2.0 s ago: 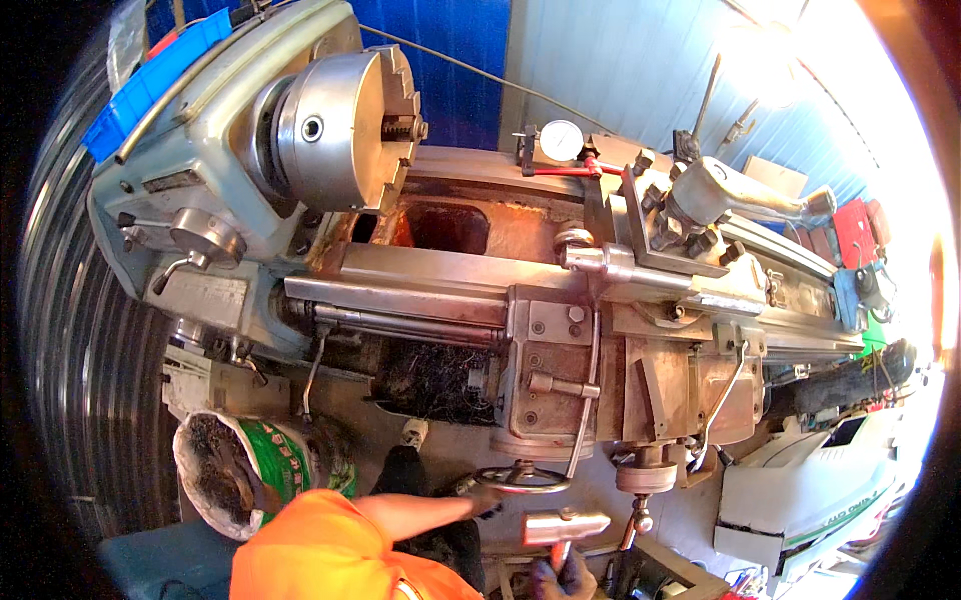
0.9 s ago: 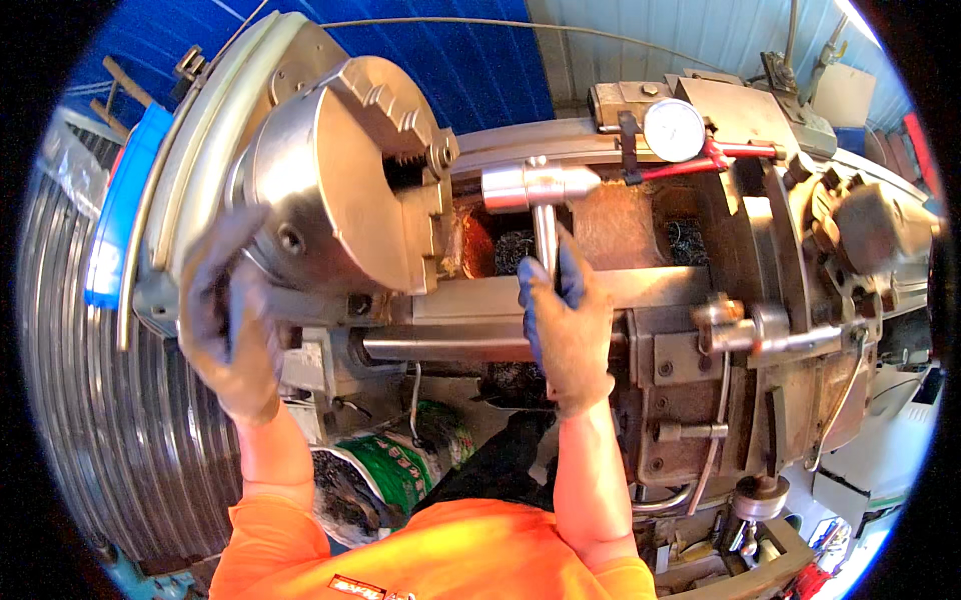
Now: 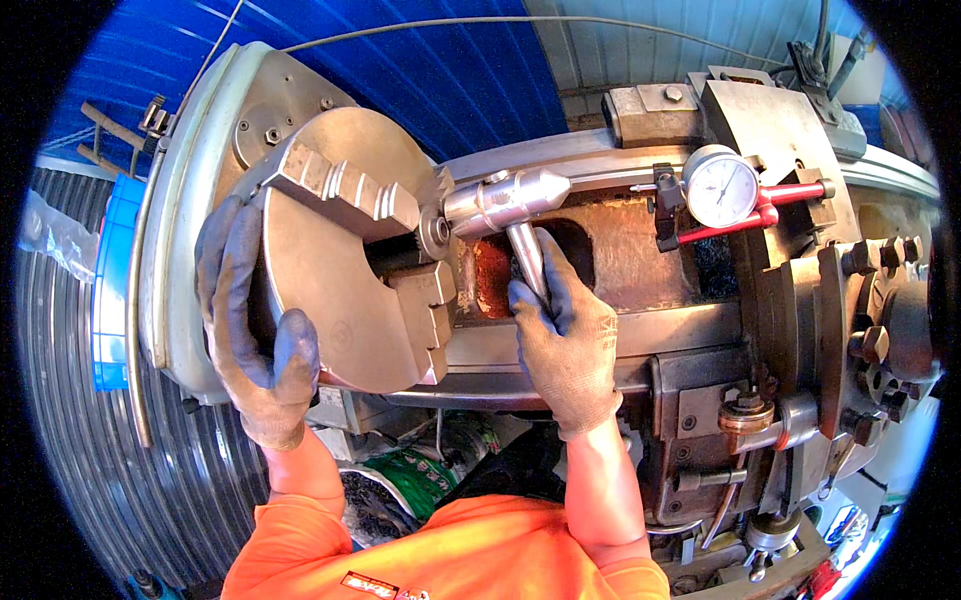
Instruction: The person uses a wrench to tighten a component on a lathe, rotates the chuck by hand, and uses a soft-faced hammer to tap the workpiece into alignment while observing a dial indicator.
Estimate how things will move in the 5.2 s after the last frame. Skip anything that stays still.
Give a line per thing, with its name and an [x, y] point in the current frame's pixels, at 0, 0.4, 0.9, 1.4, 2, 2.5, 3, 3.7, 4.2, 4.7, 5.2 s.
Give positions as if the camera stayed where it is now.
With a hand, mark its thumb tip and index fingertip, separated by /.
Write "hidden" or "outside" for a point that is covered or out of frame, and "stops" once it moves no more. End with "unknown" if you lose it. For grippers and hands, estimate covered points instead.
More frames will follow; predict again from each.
metal hammer: [518, 228] [517, 230] [543, 221] [552, 221] [567, 221] [558, 294] [654, 578] [879, 432] [868, 447] stops
three-jaw lathe chuck: [345, 249] [346, 250] [346, 250] [344, 249] [343, 252] [362, 237] [339, 235] stops
spoked carriage handwheel: [673, 525] [673, 525] [673, 525] [673, 525] [673, 525] [673, 525] [673, 525] [658, 496] [660, 479] [653, 484] [651, 482]
left hand: [307, 315]/[245, 224] [308, 317]/[241, 229] [304, 317]/[241, 231] [311, 315]/[244, 231] [315, 311]/[248, 233] [307, 284]/[253, 224] [368, 428]/[354, 383] [666, 522]/[665, 518] [654, 502]/[661, 497] [643, 498]/[651, 496] [685, 495]/[693, 488]
right hand: [523, 297]/[541, 239] [521, 299]/[541, 239] [535, 287]/[554, 235] [544, 290]/[566, 236] [547, 288]/[569, 238] [543, 359]/[562, 306] [646, 595]/[681, 560] [873, 417]/[879, 413] [863, 475]/[878, 458] [779, 558]/[787, 545] [765, 547]/[770, 532]

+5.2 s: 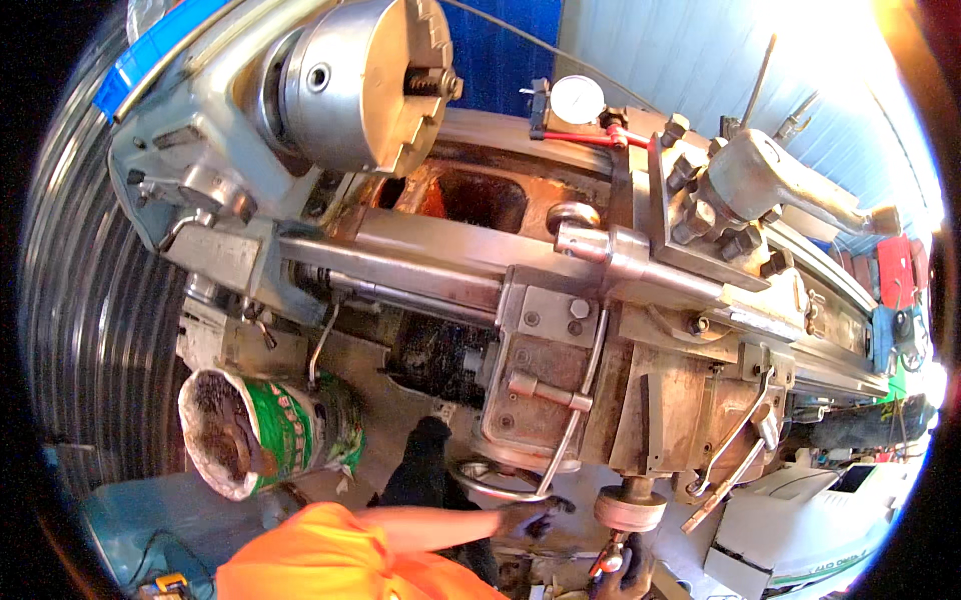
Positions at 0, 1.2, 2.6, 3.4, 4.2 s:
three-jaw lathe chuck: [365, 85] [365, 85] [365, 85] [365, 85] [421, 83]
left hand: [533, 500]/[542, 499] [515, 509]/[525, 518] [467, 449]/[476, 456] [463, 448]/[478, 457] [520, 5]/outside
right hand: [630, 543]/[636, 529] [609, 540]/[623, 522] [622, 531]/[614, 518] [606, 532]/[609, 530] [604, 562]/[630, 548]

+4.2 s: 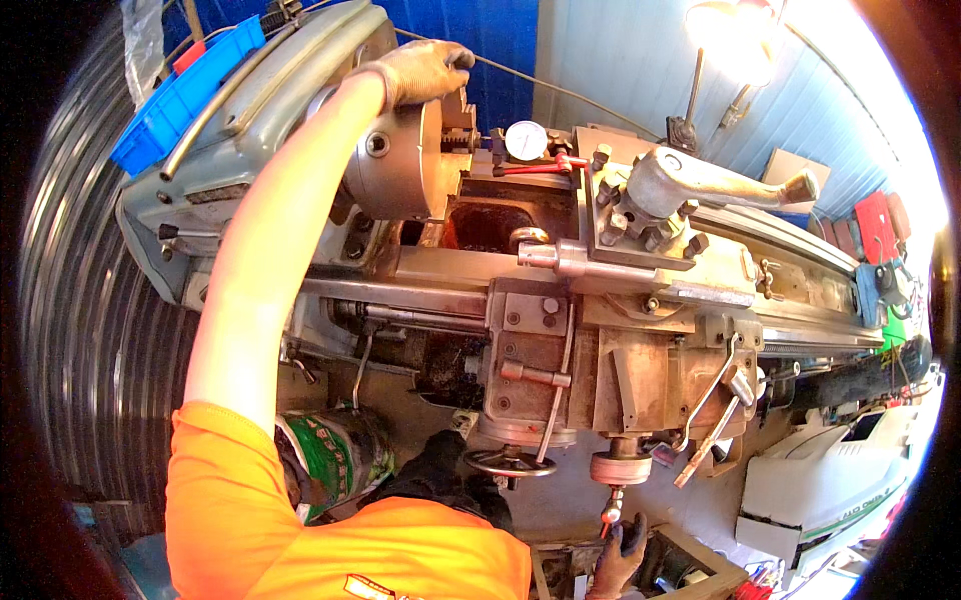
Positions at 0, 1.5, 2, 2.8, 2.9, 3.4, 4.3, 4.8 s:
left hand: [466, 76]/[464, 60] [452, 272]/[456, 251] [441, 125]/[460, 93] [444, 263]/[461, 234] [447, 281]/[461, 254] [434, 166]/[449, 120] [430, 165]/[440, 124] [442, 109]/[446, 61]
right hand: [616, 527]/[640, 513] [628, 513]/[649, 498] [628, 515]/[647, 500] [629, 501]/[645, 486] [630, 500]/[647, 486] [625, 504]/[642, 491] stops

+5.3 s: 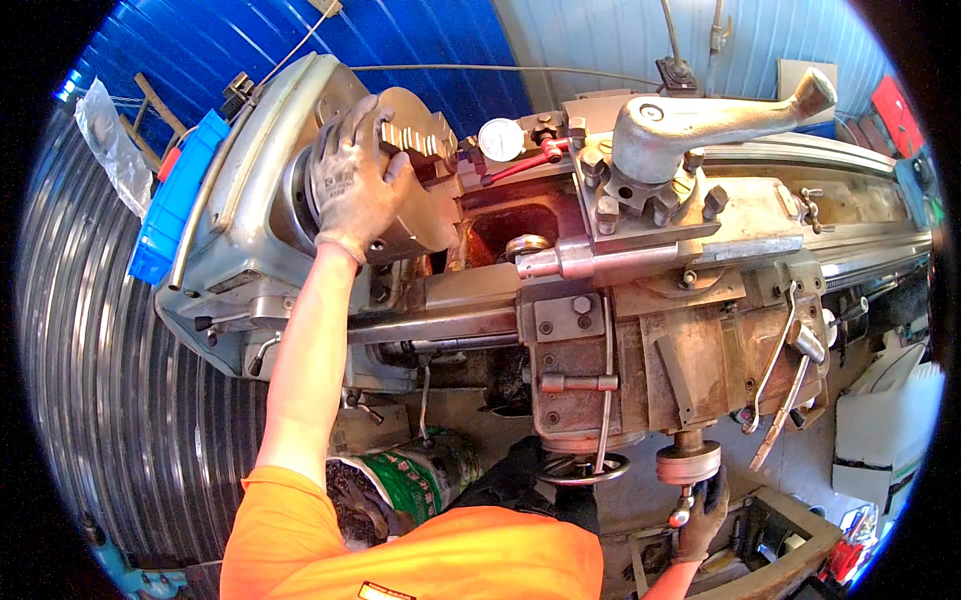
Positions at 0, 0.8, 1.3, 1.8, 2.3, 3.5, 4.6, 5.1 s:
left hand: [399, 156]/[389, 108] [414, 190]/[400, 157] [402, 142]/[386, 108] [403, 106]/[398, 96] stops

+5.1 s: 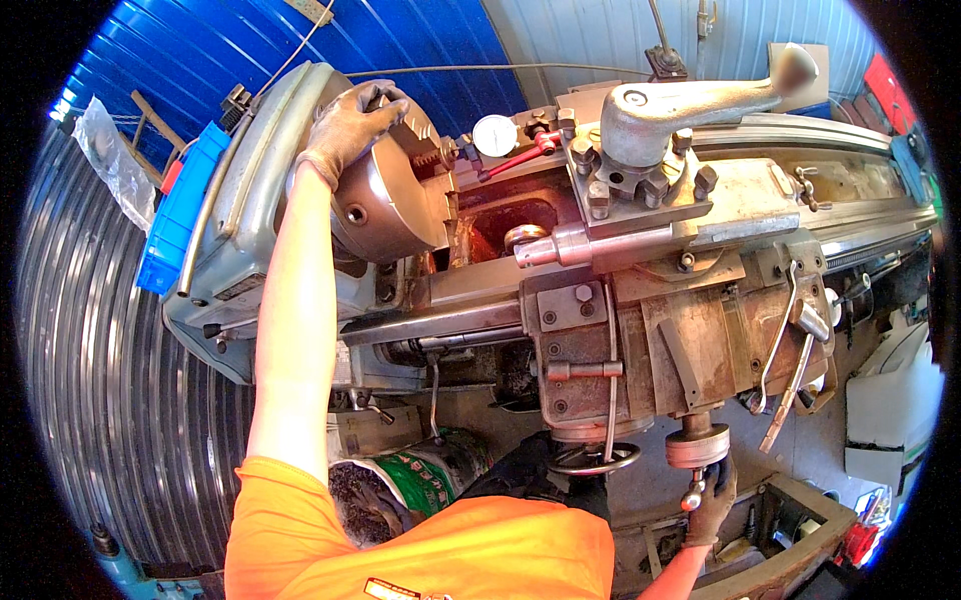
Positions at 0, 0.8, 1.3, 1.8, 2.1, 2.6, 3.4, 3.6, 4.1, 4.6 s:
left hand: [398, 104]/[391, 100] [399, 104]/[390, 100] [394, 103]/[381, 94] [394, 112]/[378, 100] [400, 138]/[386, 126] [437, 233]/[413, 192] [407, 155]/[383, 127] [412, 184]/[393, 153] [426, 216]/[411, 188] [406, 194]/[388, 150]
right hand: [715, 468]/[722, 453] [713, 468]/[723, 450] [715, 466]/[723, 452] [712, 468]/[722, 451] [715, 468]/[724, 452] [713, 466]/[722, 451] [715, 463]/[723, 445] [715, 462]/[723, 445] [722, 469]/[733, 451] [648, 520]/[649, 506]

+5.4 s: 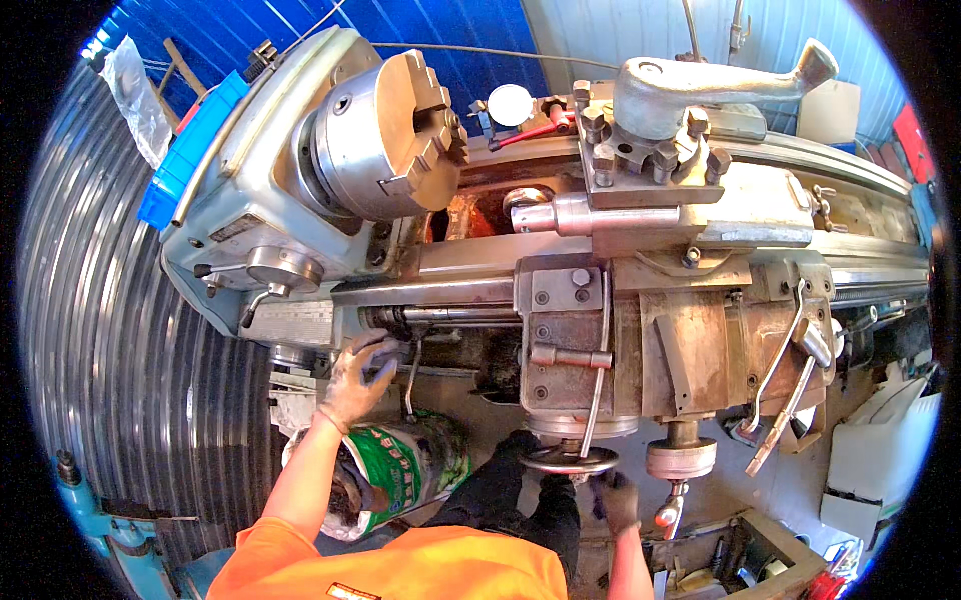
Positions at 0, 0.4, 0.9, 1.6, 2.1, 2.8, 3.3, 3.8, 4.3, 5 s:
metal hammer: [805, 374] [805, 374] [805, 374] [809, 365] [726, 383] [679, 456] [692, 524] [656, 509] [633, 497] [520, 309]
spoked carriage handwheel: [569, 459] [572, 456] [567, 446] [573, 455] [573, 455] [564, 460] [584, 461] [582, 461] [583, 460] [531, 418]
left hand: [392, 372]/[390, 349] [395, 382]/[394, 360] [393, 389]/[392, 372] [387, 399]/[382, 376] [326, 225]/[323, 199] [538, 485]/[544, 478] [587, 492]/[592, 493] [588, 492]/[591, 495] [585, 497]/[586, 504] [481, 455]/[495, 441]
right hand: [565, 483]/[571, 470] [553, 480]/[567, 465] [538, 480]/[551, 470] [782, 382]/[809, 373] [689, 428]/[698, 410] [628, 503]/[662, 467] [636, 544]/[670, 511] [610, 531]/[626, 517] [590, 517]/[622, 488] [486, 353]/[511, 329]

